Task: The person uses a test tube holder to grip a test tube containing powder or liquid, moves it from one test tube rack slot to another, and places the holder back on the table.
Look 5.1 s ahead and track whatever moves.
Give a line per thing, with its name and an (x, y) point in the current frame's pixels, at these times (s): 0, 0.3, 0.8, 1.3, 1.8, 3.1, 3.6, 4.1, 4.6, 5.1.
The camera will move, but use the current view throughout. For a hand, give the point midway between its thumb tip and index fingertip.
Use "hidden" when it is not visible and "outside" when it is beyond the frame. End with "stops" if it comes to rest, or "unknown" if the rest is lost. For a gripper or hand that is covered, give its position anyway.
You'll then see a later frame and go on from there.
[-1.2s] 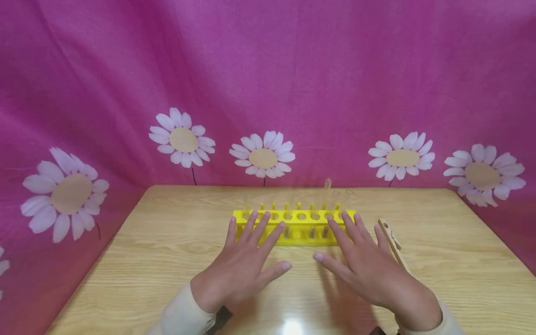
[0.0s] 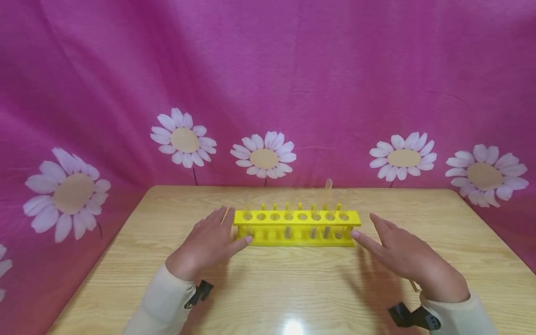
wooden test tube holder: (396, 249) (396, 249) (396, 249) (392, 240) (393, 239) (398, 224) (393, 209) (373, 197) (343, 196) (323, 197)
right hand: (360, 222) (368, 225) (380, 238) (387, 245) (392, 245) (398, 235) (390, 214) (370, 201) (347, 198) (330, 203)

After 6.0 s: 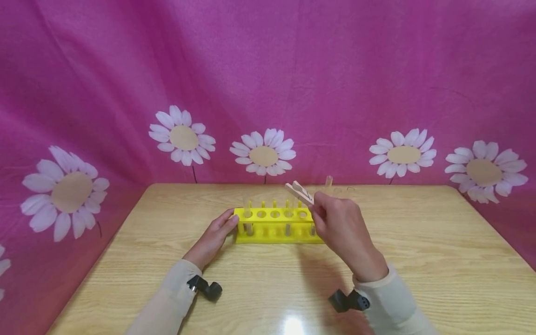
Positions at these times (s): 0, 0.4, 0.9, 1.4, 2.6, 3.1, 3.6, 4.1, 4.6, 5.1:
wooden test tube holder: (308, 199) (307, 199) (305, 199) (303, 204) (303, 205) (306, 203) (311, 201) (316, 197) (316, 196) (320, 193)
glass test tube with gray powder: (290, 210) (290, 210) (290, 210) (290, 210) (289, 210) (292, 206) (294, 201) (300, 194) stops

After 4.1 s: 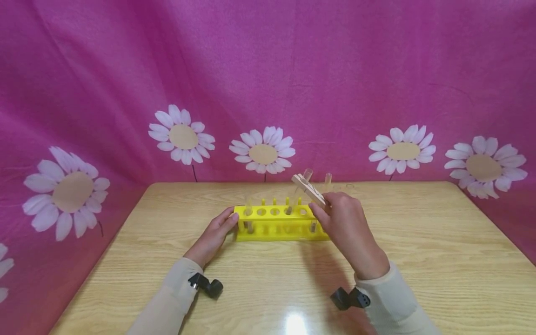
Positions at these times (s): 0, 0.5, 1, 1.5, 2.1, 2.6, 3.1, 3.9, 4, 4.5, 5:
wooden test tube holder: (316, 195) (315, 193) (319, 191) (328, 191) (325, 195) (323, 201) (321, 204) (319, 207) (319, 207) (318, 208) (314, 208)
glass test tube with gray powder: (299, 192) (298, 192) (302, 190) (311, 190) (309, 194) (306, 200) (305, 204) (303, 209) stops
right hand: (315, 205) (318, 205) (322, 202) (330, 202) (330, 207) (329, 216) (328, 218) (328, 220) (327, 220) (325, 220) (322, 222)

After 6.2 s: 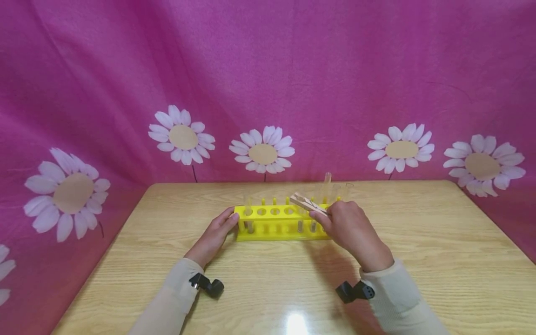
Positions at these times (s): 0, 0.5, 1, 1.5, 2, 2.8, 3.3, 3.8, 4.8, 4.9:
wooden test tube holder: (313, 207) (314, 205) (313, 200) (315, 195) (321, 190) (354, 189) (382, 191) (387, 200) (385, 217) (384, 217)
right hand: (320, 221) (323, 221) (320, 216) (318, 212) (323, 205) (357, 207) (382, 207) (388, 212) (391, 222) (390, 221)

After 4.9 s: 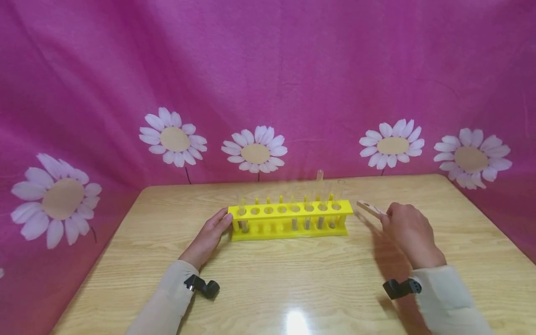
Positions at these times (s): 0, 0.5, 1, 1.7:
wooden test tube holder: (376, 213) (375, 219) (379, 222) (377, 228)
right hand: (382, 216) (379, 224) (379, 231) (380, 236)

